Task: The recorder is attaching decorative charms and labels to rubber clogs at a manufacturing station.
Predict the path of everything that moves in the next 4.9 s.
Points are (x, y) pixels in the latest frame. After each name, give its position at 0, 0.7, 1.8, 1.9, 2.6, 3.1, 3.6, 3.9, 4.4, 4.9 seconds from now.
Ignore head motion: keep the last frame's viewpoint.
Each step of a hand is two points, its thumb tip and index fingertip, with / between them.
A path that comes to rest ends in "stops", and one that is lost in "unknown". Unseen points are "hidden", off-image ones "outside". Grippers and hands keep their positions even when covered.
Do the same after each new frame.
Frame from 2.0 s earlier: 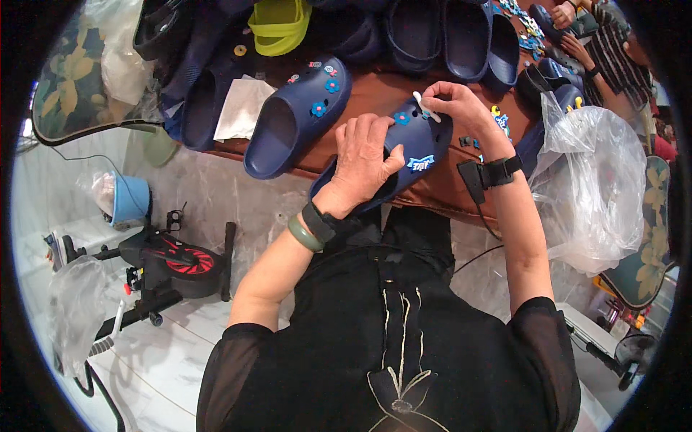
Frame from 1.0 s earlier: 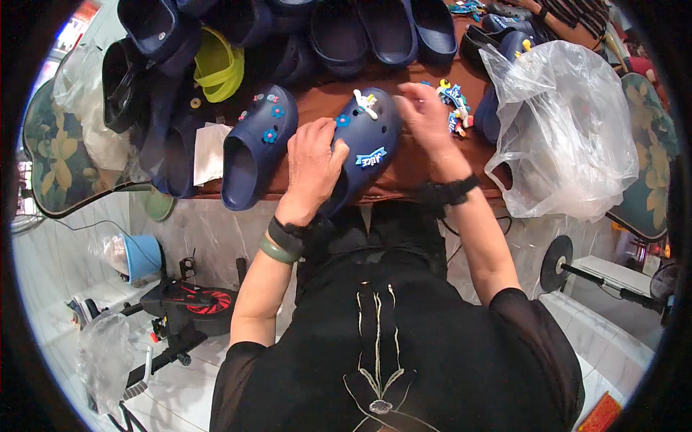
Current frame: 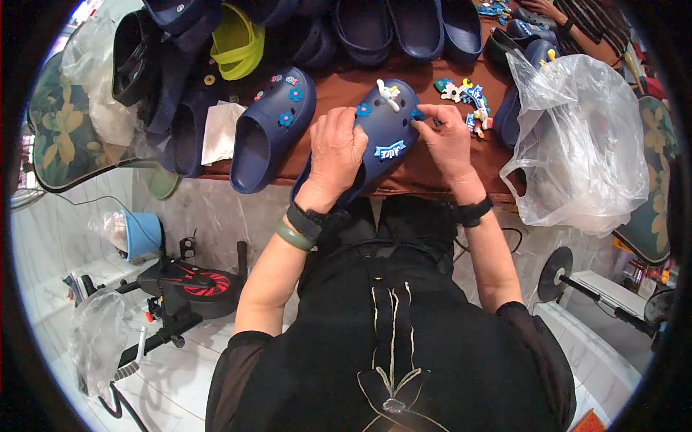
navy clog with Alice label: (370, 146) (372, 146) (372, 146) (375, 146) (379, 145) (373, 144) (373, 149) (364, 145) (243, 96) (267, 82)
blue flower charm: (417, 114) (403, 122) (404, 127) (404, 127) (404, 127) (404, 127) (404, 127) (404, 127) hidden hidden
small pink charm with dark back: (439, 120) (439, 120) (430, 99) (412, 97) (406, 103) (402, 100) (409, 105) hidden hidden hidden
left hand: (358, 129)/(355, 110) (360, 132)/(359, 112) (359, 131)/(357, 114) (360, 132)/(358, 115) (365, 135)/(363, 113) (360, 132)/(360, 110) (351, 148)/(358, 116) (322, 134)/(342, 112) (206, 87)/(216, 69) (233, 78)/(231, 55)
right hand: (418, 123)/(421, 110) (410, 151)/(405, 127) (433, 110)/(437, 103) (417, 106)/(418, 99) (405, 141)/(397, 117) (412, 151)/(407, 132) (430, 139)/(427, 126) (441, 155)/(440, 145) (447, 165)/(447, 158) (458, 103)/(461, 102)

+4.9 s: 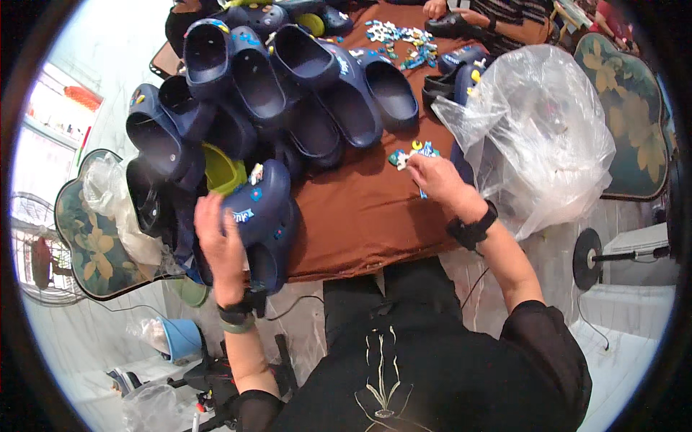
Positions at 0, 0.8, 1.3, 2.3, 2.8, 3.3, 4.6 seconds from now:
black clog: (440, 91) (440, 91) (446, 95) (440, 47) (393, 185) (372, 200) (391, 157)
left hand: (226, 215)/(218, 198) (350, 279)/(345, 237) (349, 280)/(347, 241) (360, 286)/(345, 233) (341, 236)/(332, 213) (351, 260)/(350, 241) (320, 274)/(311, 251)
right hand: (409, 169)/(412, 166) (438, 110)/(441, 97) (457, 94)/(464, 81) (428, 74)/(428, 55) (365, 263)/(356, 258) (382, 276)/(373, 272) (397, 235)/(397, 230)

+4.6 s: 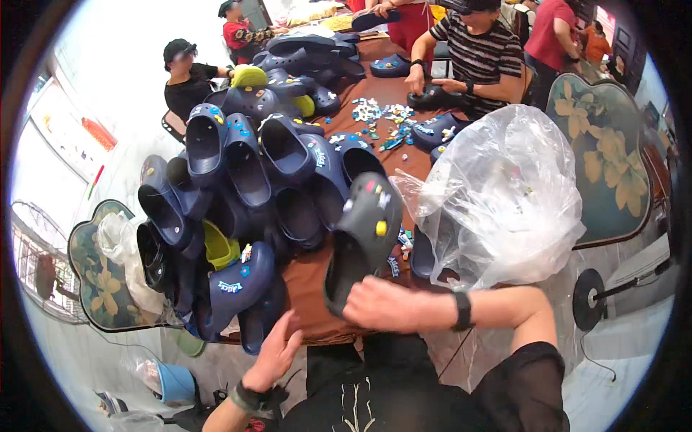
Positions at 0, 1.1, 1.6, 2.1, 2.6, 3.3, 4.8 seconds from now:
black clog: (363, 240) (324, 319) (328, 306) (333, 305) (331, 301) (335, 290) (336, 290)
left hand: (301, 337)/(295, 317) (331, 294)/(330, 286) (340, 284)/(337, 277) (342, 283)/(339, 278) (340, 280)/(338, 272) (326, 269)/(325, 265) (337, 272)/(333, 265)
right hand: (367, 307)/(366, 303) (335, 286)/(335, 282) (342, 271)/(348, 269) (357, 285)/(363, 272) (353, 272)/(364, 272) (362, 268)/(365, 258) (365, 270)/(374, 270)

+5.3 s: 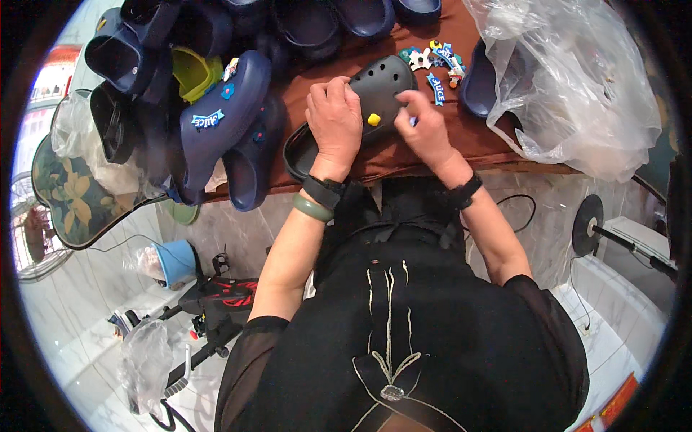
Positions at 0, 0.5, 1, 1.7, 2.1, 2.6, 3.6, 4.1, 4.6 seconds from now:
yellow charm: (374, 120) (374, 123) (376, 126) (372, 126) hidden hidden (404, 60) stops
small white and blue charm: (413, 121) (393, 131) (398, 133) hidden hidden hidden hidden hidden hidden
blue Alice banner charm: (436, 89) (436, 89) (436, 89) (436, 89) (436, 89) (417, 98) (373, 120) (375, 116) (374, 110)
right hand: (396, 113)/(398, 103) (375, 129)/(384, 116) (379, 129)/(388, 118) (376, 126)/(387, 114) (382, 133)/(391, 128) (422, 61)/(424, 59) (384, 128)/(382, 119) (389, 145)/(381, 122) (399, 136)/(382, 119)

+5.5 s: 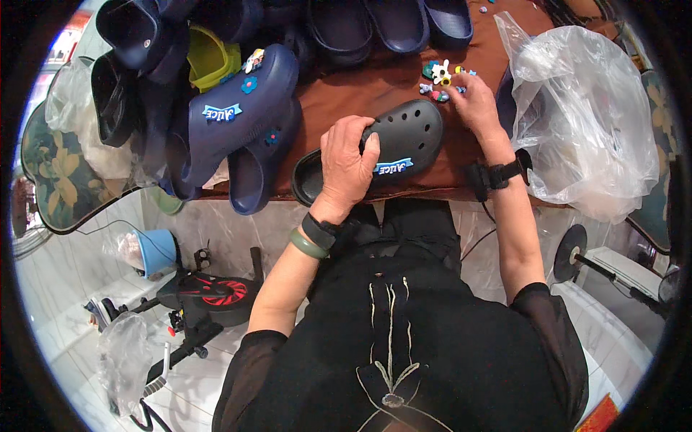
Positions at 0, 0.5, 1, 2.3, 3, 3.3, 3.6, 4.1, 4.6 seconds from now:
white rabbit charm: (441, 73) (450, 72) (414, 113) (422, 117) (414, 114) (409, 113) (410, 113) (415, 115) (424, 117)
left hand: (376, 139)/(370, 122) (377, 137)/(373, 120) (385, 141)/(379, 123) (388, 141)/(384, 123) (387, 139)/(382, 122) stops
right hand: (444, 89)/(453, 82) (451, 79)/(458, 71) (432, 127)/(424, 115) (421, 119)/(423, 106) (434, 125)/(425, 119) (428, 125)/(422, 113) (432, 117)/(428, 107) (441, 135)/(427, 115) (446, 97)/(448, 87)

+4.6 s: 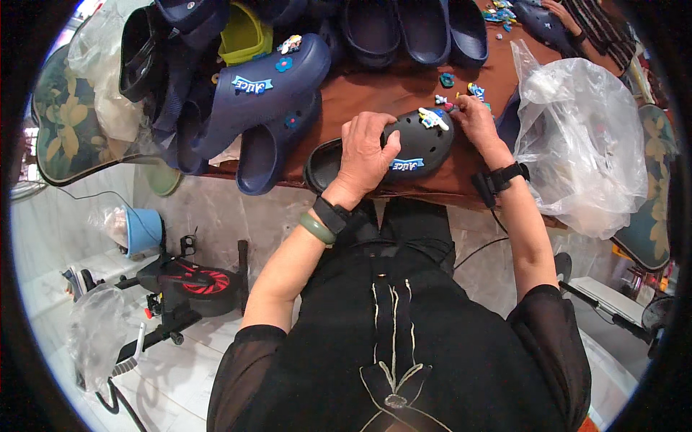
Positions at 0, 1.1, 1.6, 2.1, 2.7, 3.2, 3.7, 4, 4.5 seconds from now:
yellow charm: (457, 96) (457, 96) (457, 96) (449, 121) (437, 159) (440, 151) (428, 151) (423, 159) (416, 154)
small pink and blue charm: (450, 107) (397, 120) (394, 120) hidden hidden (402, 123) stops
left hand: (393, 137)/(391, 121) (405, 153)/(384, 112) (400, 152)/(389, 123) (406, 153)/(405, 120) (394, 150)/(389, 125) (405, 143)/(394, 119) (404, 146)/(399, 123) (396, 154)/(391, 131) (396, 152)/(392, 128)
right hand: (451, 111)/(454, 102) (406, 132)/(403, 123) (401, 138)/(397, 126) (455, 104)/(450, 96) (429, 164)/(437, 154) (441, 159)/(445, 150) (429, 165)/(430, 162) (418, 160)/(438, 148) (412, 157)/(433, 133)

